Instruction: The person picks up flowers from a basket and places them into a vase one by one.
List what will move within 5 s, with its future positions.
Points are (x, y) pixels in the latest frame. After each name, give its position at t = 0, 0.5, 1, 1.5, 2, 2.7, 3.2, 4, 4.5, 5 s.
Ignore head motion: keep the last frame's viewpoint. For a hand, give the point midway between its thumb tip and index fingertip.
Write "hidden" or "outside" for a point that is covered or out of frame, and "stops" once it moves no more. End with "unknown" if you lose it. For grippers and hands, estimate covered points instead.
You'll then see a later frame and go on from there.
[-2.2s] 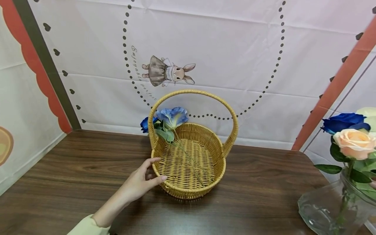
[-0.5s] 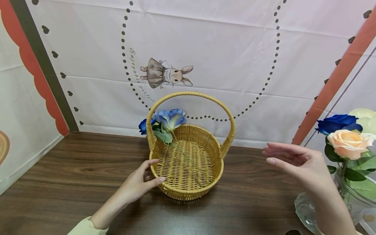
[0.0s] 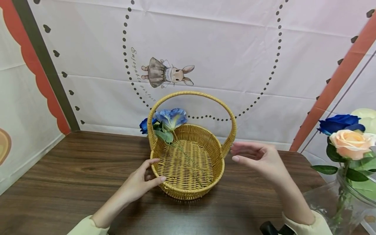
dark blue rose: (146, 125) (146, 125) (146, 125) (146, 125) (147, 125) (145, 116) (149, 103) (160, 104) (172, 107) (179, 117)
right hand: (231, 152) (205, 153) (194, 158) (191, 161) (189, 165) (192, 162) (196, 156) (209, 157) (221, 165) (234, 177)

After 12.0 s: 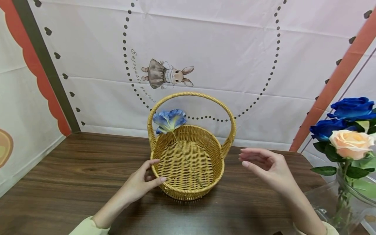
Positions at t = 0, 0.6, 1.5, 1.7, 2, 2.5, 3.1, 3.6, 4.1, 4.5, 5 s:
light blue iris flower: (170, 121) (170, 121) (170, 121) (170, 121) (170, 121) (169, 121) (167, 109) (173, 103) (181, 113) (187, 120) (200, 123)
right hand: (241, 157) (214, 158) (189, 160) (187, 161) (185, 164) (186, 164) (193, 151) (199, 149) (212, 162) (224, 171) (248, 182)

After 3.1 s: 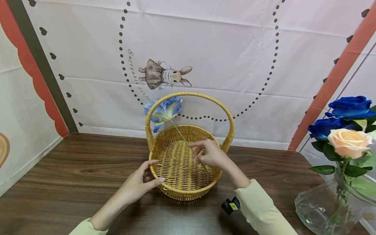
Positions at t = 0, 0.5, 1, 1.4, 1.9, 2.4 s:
light blue iris flower: (165, 111) (170, 105) (179, 115) (185, 122) (198, 126) hidden
right hand: (191, 152) (197, 150) (211, 164) (223, 172) (247, 185) unknown

